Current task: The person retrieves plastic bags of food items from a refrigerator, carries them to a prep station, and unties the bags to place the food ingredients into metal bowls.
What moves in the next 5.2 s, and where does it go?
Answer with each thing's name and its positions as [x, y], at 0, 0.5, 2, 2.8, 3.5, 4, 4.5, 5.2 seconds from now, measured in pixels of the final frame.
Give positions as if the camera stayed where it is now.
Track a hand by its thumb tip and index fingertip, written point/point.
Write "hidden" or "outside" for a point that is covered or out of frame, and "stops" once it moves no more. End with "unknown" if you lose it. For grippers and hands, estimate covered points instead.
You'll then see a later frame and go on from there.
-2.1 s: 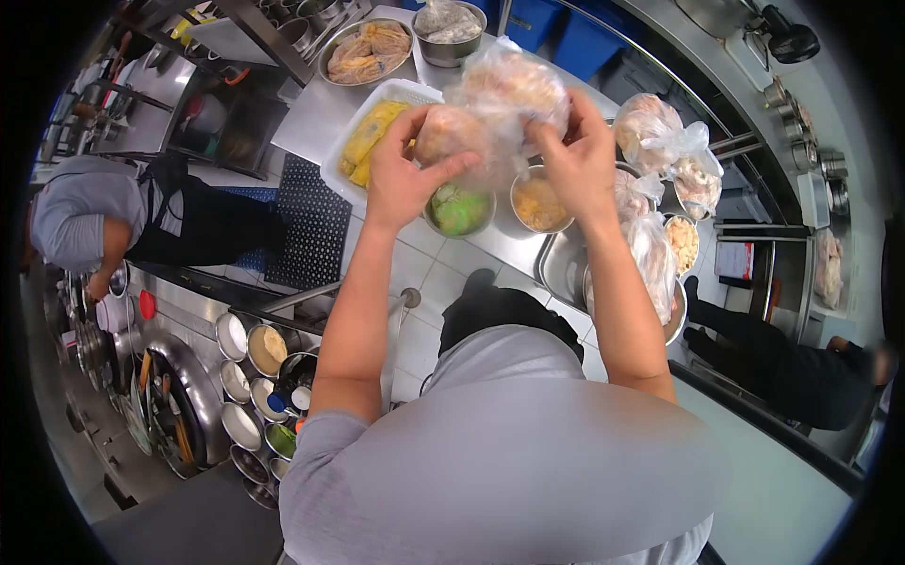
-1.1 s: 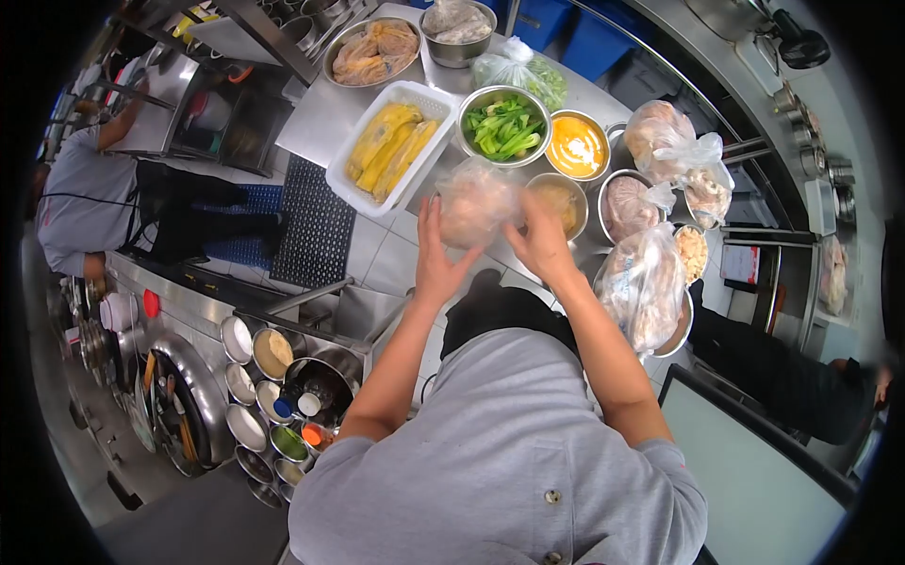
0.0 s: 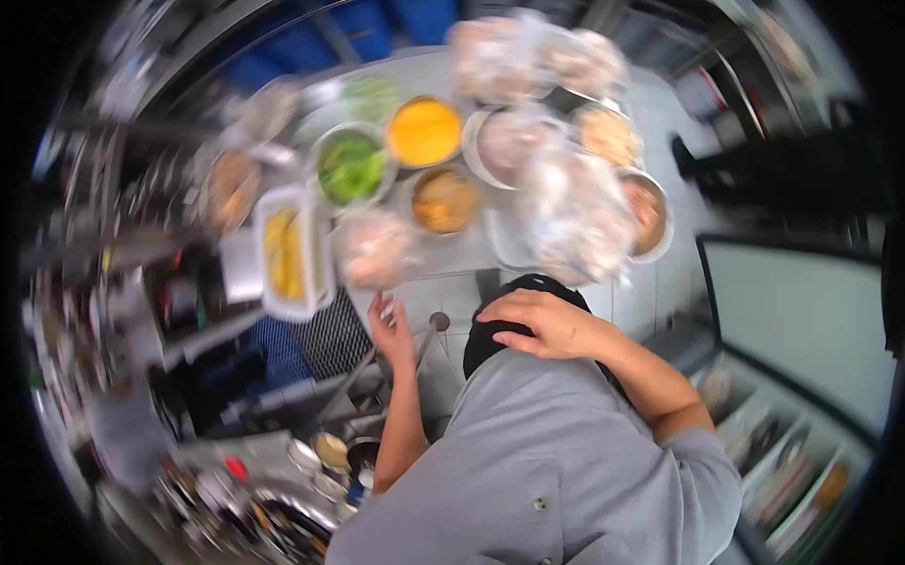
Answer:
clear bag of orange chicken pieces: hidden hidden [705, 439] hidden hidden hidden [719, 412] [710, 298]
solid freezer door: [799, 332] [799, 332] [799, 332] [770, 252] [744, 251] [744, 263] [768, 277] [831, 421]
left hand: [403, 304]/[381, 296] [512, 319]/[504, 307] unknown
right hand: [501, 336]/[488, 316] [705, 356]/[702, 337] unknown

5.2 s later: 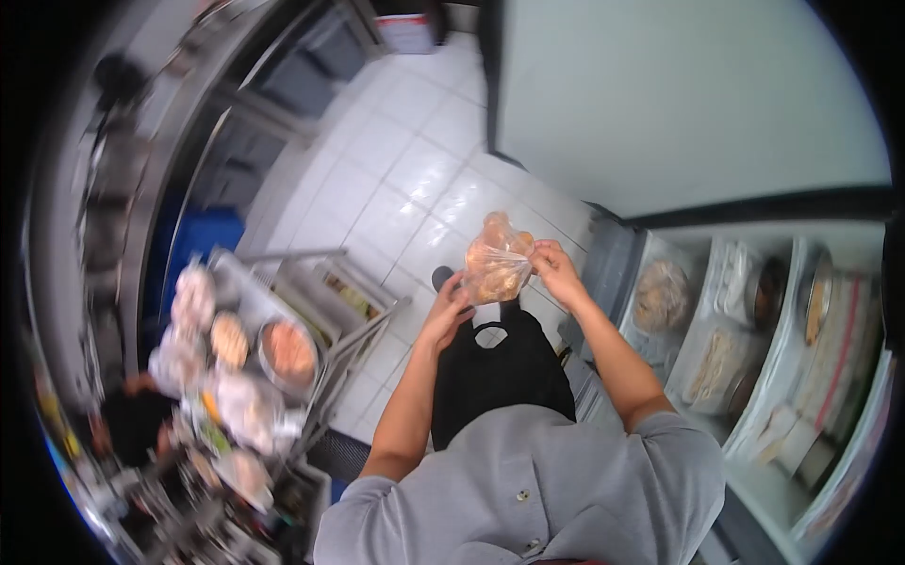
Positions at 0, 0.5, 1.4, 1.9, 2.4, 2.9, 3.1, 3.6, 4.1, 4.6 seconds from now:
clear bag of orange chicken pieces: [496, 263] [332, 399] [277, 478] [287, 473] [303, 500] [312, 514] [304, 524] [294, 522] [293, 525] [299, 518]
left hand: [466, 288]/[460, 273] [306, 468]/[305, 402] [290, 515]/[264, 514] [268, 506]/[270, 502] [267, 528]/[281, 527] [273, 541]/[291, 535] [271, 554]/[288, 545] [270, 552]/[282, 546] [270, 554]/[276, 550] [289, 547]/[285, 540]
right hand: [528, 254]/[528, 262] [316, 396]/[309, 366] [257, 490]/[257, 474] [260, 486]/[263, 468] [286, 527]/[283, 524] [292, 551]/[294, 537] [284, 558]/[286, 546] [285, 563]/[278, 551] [280, 556]/[281, 547] [277, 546]/[274, 541]

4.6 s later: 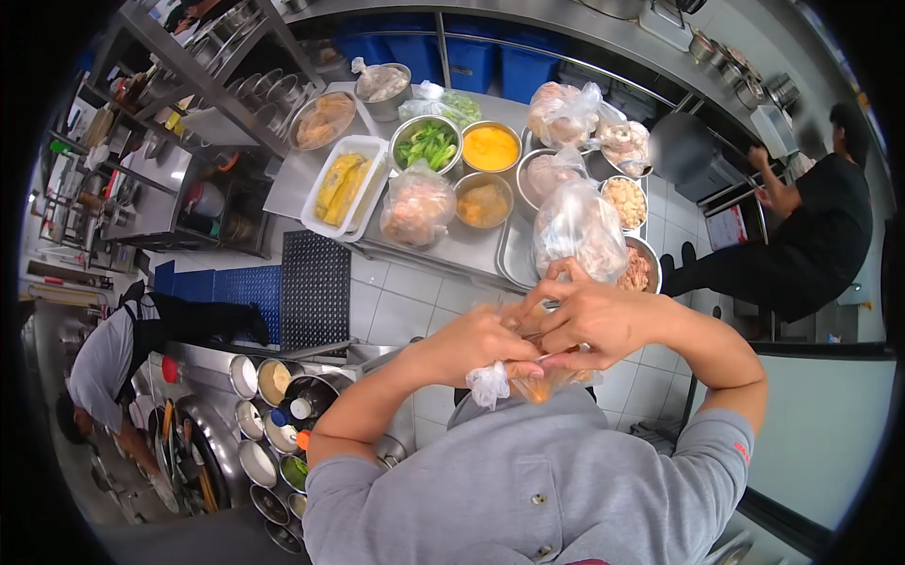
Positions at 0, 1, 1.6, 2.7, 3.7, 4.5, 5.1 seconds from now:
clear bag of orange chicken pieces: [534, 360] [522, 237] [471, 200] [491, 319] [433, 321] [391, 302] [411, 287]
solid freezer door: [813, 431] [813, 431] [813, 431] [778, 401] hidden [596, 551] [596, 551]
left hand: [532, 380]/[527, 365] [488, 263]/[450, 265] [434, 153]/[431, 173] [416, 327]/[425, 349] [419, 300]/[397, 308] [353, 313]/[388, 275] [380, 297]/[406, 264]
right hand: [555, 369]/[548, 358] [545, 246]/[572, 221] [676, 190]/[680, 181] [769, 342]/[775, 345] [468, 272]/[435, 275] [407, 318]/[385, 299] [431, 319]/[426, 301]

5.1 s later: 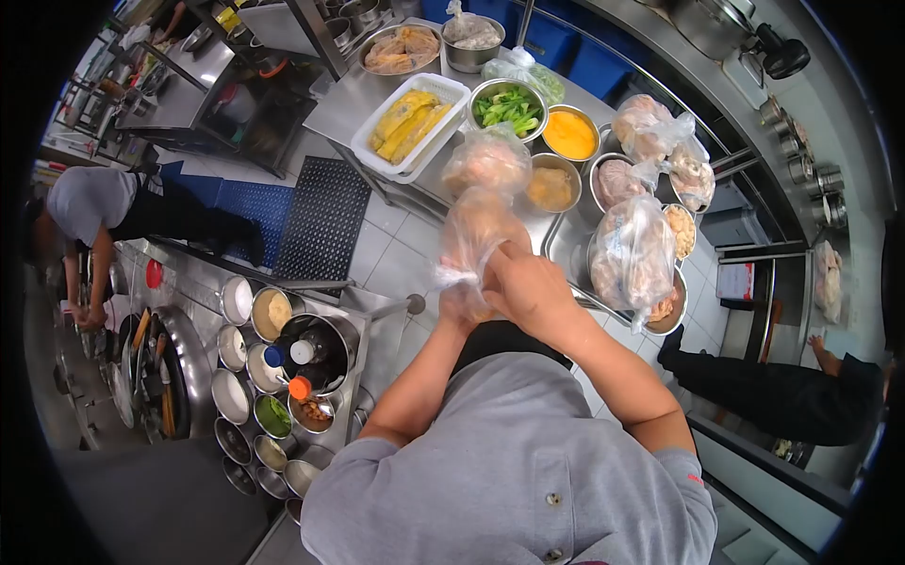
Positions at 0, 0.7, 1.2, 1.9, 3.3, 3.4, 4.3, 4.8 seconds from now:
clear bag of orange chicken pieces: [478, 251] [489, 276] [490, 281] [507, 295] [524, 297] [526, 297] [512, 301] [519, 307]
bunch of orange chicken pieces: hidden [497, 300] [544, 294] [580, 336] [579, 355] [580, 348] [563, 346] [565, 328]
left hand: [439, 253]/[470, 224] [460, 257]/[501, 248] [453, 259]/[490, 245] [482, 263]/[518, 260] [510, 272]/[535, 281] [504, 271]/[530, 281] [493, 273]/[521, 280] [510, 290]/[532, 295]
right hand: [495, 293]/[496, 272] [490, 321]/[493, 290] [539, 319]/[553, 275] [561, 317]/[559, 305] [533, 335]/[559, 321] [544, 323]/[552, 319] [532, 335]/[538, 314] [558, 344]/[564, 317]

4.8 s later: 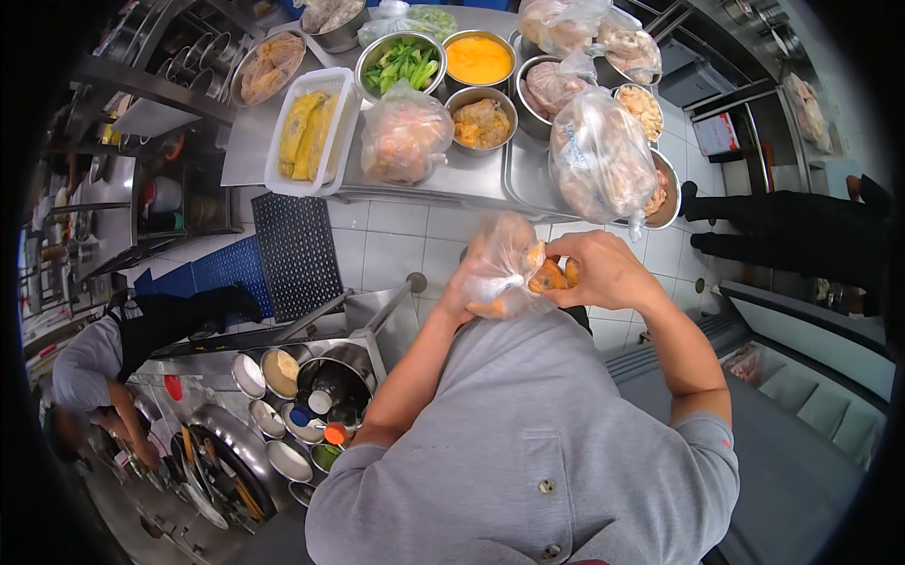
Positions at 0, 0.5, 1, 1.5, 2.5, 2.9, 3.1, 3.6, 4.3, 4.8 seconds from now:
clear bag of orange chicken pieces: [501, 266] [497, 269] [442, 276] [424, 280] [478, 264] [482, 271] [477, 273] [481, 277] [480, 273] [425, 274]
bunch of orange chicken pieces: [554, 274] [557, 295] [555, 227] [526, 129] [484, 121] stops
orange-brown chicken drumstick: hidden hidden hidden hidden hidden hidden hidden hidden [536, 252] [517, 55]
left hand: [482, 254]/[510, 246] [470, 256]/[501, 245] [401, 272]/[447, 244] [374, 289]/[407, 251] [435, 250]/[474, 235] [448, 261]/[485, 250] [447, 262]/[481, 252] [453, 261]/[482, 252] [445, 263]/[485, 249] [395, 262]/[428, 236]
right hand: [554, 297]/[549, 263] [569, 316]/[554, 282] [558, 226]/[549, 209] [479, 109]/[503, 100] [511, 272]/[511, 260] [502, 270]/[490, 225] [498, 269]/[487, 227] [497, 273]/[497, 236] [531, 283]/[521, 236] [501, 71]/[520, 48]

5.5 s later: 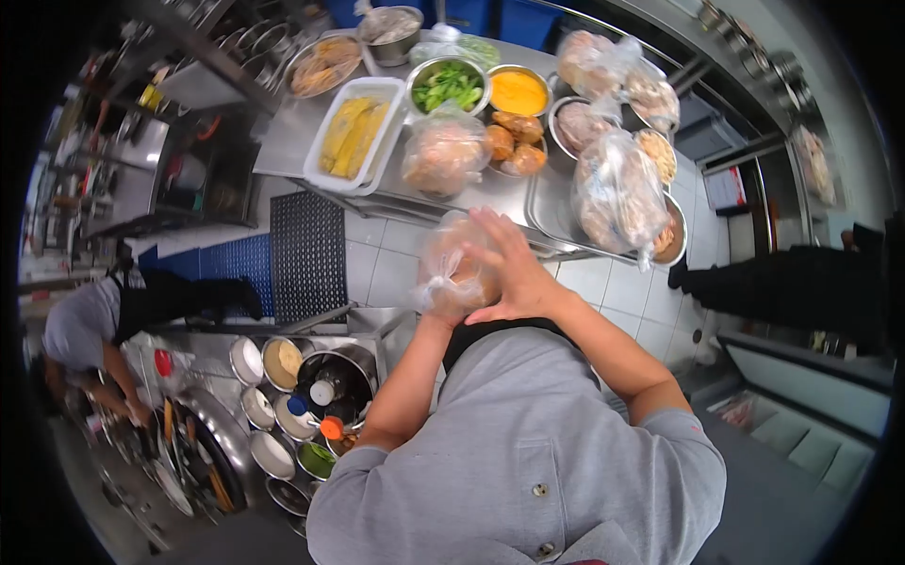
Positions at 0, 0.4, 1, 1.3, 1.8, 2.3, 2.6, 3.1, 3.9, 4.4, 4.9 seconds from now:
clear bag of orange chicken pieces: [455, 268] [545, 313] [663, 401] [602, 448] [543, 443] [634, 425] [665, 392] [672, 482] [658, 491] [658, 491] hidden
solid freezer door: [764, 516] [764, 516] [764, 516] [747, 552] [801, 508] [797, 369] [735, 334] [712, 335] [720, 376] stops
left hand: [435, 253]/[462, 231] [522, 275]/[549, 285] [704, 411]/[711, 389] [673, 541]/[678, 550] [701, 486]/[703, 495] [754, 353]/[759, 339] [766, 310]/[768, 289] [739, 296]/[742, 283] [674, 440]/[683, 428] [667, 445]/[681, 435] [671, 463]/[675, 464]
right hand: [469, 318]/[463, 239] [556, 305]/[560, 289] [687, 401]/[679, 388] [631, 450]/[623, 446] [562, 458]/[551, 453] [643, 437]/[637, 432] [664, 412]/[667, 405] [666, 491]/[669, 489] [655, 468]/[641, 472] [659, 457]/[646, 468] [666, 485]/[658, 493]

